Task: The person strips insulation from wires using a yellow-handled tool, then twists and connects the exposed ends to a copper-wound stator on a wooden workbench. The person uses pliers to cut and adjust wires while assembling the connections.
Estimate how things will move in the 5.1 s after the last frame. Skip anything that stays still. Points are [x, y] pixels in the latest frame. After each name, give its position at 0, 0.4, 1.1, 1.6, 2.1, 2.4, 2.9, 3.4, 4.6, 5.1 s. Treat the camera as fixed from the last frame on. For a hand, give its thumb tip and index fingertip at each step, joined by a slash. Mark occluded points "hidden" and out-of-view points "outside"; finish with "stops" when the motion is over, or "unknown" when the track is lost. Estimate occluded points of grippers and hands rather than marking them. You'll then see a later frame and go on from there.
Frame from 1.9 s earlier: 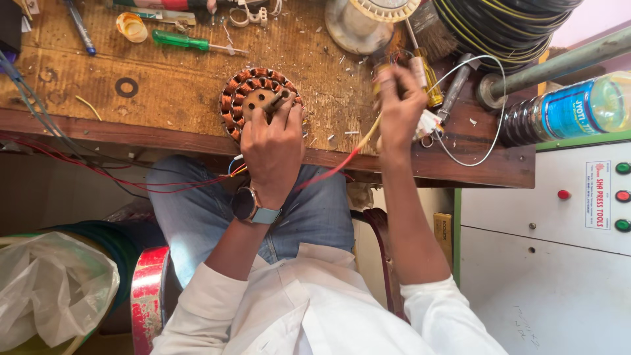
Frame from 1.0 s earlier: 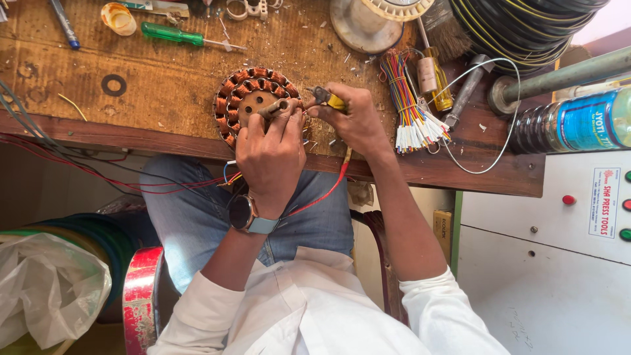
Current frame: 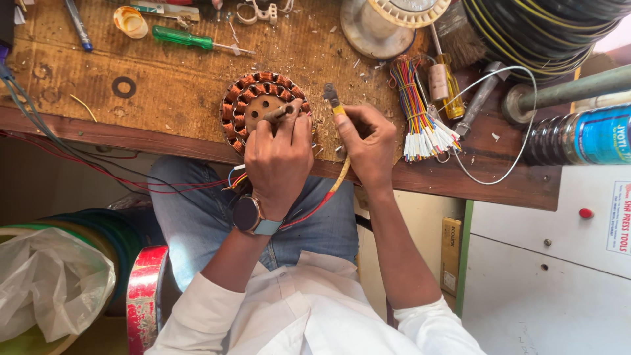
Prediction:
yellow-handled tool with red cable: [338, 109] [332, 115] [324, 112] stops
right hand: [339, 115]/[338, 113] [333, 121]/[330, 116] [327, 119]/[325, 114] [326, 119]/[323, 114] [324, 118]/[322, 114] [324, 118]/[322, 115] stops

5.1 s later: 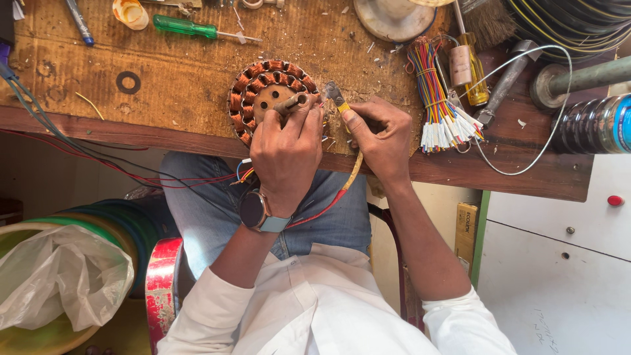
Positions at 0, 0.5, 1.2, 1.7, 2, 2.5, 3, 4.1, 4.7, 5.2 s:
yellow-handled tool with red cable: [343, 107] [343, 110] [344, 110] [341, 111] [355, 93] [363, 83] [370, 81] [348, 122] stops
red, yellow and blue stator lead wires: [245, 171] [244, 171] [245, 171] [244, 170] [242, 168] [233, 179] [236, 185] [253, 186] stops
left hand: [319, 112]/[314, 105] [318, 114]/[312, 106] [319, 115]/[313, 107] [318, 112]/[311, 106] [315, 110]/[307, 98] [304, 133]/[298, 124] [310, 126]/[304, 119] [321, 122]/[308, 136] stops
right hand: [346, 113]/[344, 110] [346, 115]/[344, 111] [346, 116]/[345, 110] [345, 116]/[343, 111] [355, 99]/[352, 96] [362, 89]/[360, 84] [368, 86]/[365, 80] [350, 127]/[350, 124] stops

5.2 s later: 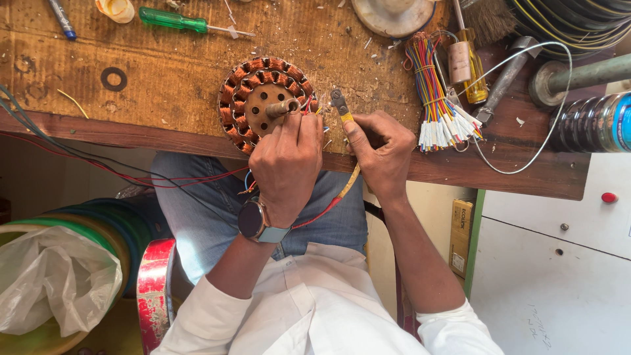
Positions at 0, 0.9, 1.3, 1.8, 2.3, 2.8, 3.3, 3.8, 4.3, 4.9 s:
yellow-handled tool with red cable: [346, 116] [345, 117] [345, 117] [345, 116] [344, 117] [343, 118] [343, 118] [361, 106] [376, 100] [348, 131]
red, yellow and blue stator lead wires: [249, 182] [248, 182] [248, 181] [249, 181] [248, 180] [246, 181] [247, 181] [247, 184] [309, 122] [302, 121]
left hand: [318, 116]/[306, 134] [319, 118]/[306, 136] [318, 117]/[305, 135] [319, 119]/[306, 135] [318, 118]/[306, 135] [317, 119]/[304, 136] [319, 119]/[305, 135] [316, 121]/[305, 114] [319, 138]/[317, 122] [317, 130]/[310, 125]
right hand: [348, 123]/[348, 119] [348, 123]/[347, 119] [346, 123]/[347, 119] [347, 123]/[348, 118] [346, 123]/[347, 119] [345, 123]/[346, 120] [345, 123]/[345, 119] [360, 113]/[359, 110] [374, 106]/[370, 105] [350, 137]/[351, 133]

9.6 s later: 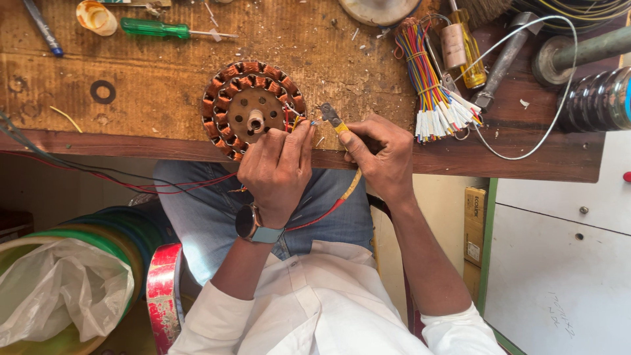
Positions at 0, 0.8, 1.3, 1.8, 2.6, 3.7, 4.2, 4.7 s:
yellow-handled tool with red cable: [341, 127] [340, 127] [338, 129] [340, 129] [342, 124] [338, 128] [344, 121] [349, 81]
red, yellow and blue stator lead wires: [294, 120] [295, 121] [293, 121] [294, 121] [296, 122] [296, 124] [295, 124] [259, 172]
left hand: [312, 127]/[304, 123] [313, 129]/[307, 123] [312, 129]/[306, 124] [311, 129]/[305, 124] [308, 130]/[299, 129] [310, 132]/[301, 127] [310, 132]/[303, 130] [315, 236]/[302, 232]
right hand: [344, 133]/[343, 130] [342, 132]/[342, 129] [340, 135]/[341, 132] [341, 135]/[341, 130] [344, 130]/[345, 127] [340, 134]/[341, 131] [345, 127]/[345, 122] [353, 83]/[358, 74]

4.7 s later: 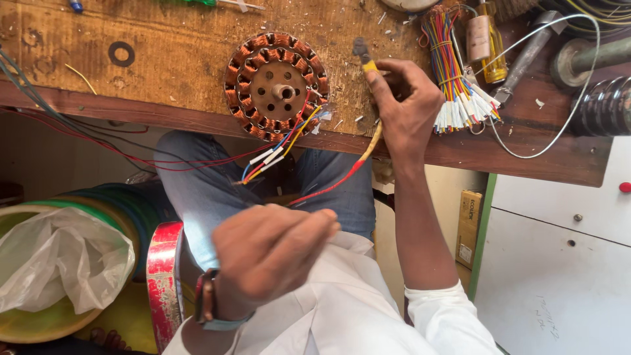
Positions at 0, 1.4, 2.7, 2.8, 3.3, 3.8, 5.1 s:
yellow-handled tool with red cable: [370, 67] [369, 88] stops
red, yellow and blue stator lead wires: [279, 149] [306, 133] [301, 127] [301, 127] [297, 127] [291, 127] [262, 152]
left hand: [330, 218]/[319, 212] [285, 131]/[276, 119] [287, 146]/[286, 111] [287, 145]/[284, 110] [284, 147]/[282, 112] [278, 150]/[277, 109] [230, 166]/[232, 160]
right hand: [372, 71]/[377, 62] [351, 83]/[345, 65] [342, 79]/[333, 61] [338, 78]/[326, 63] [341, 81]/[330, 68] [425, 79]/[410, 79] [248, 172]/[238, 152]

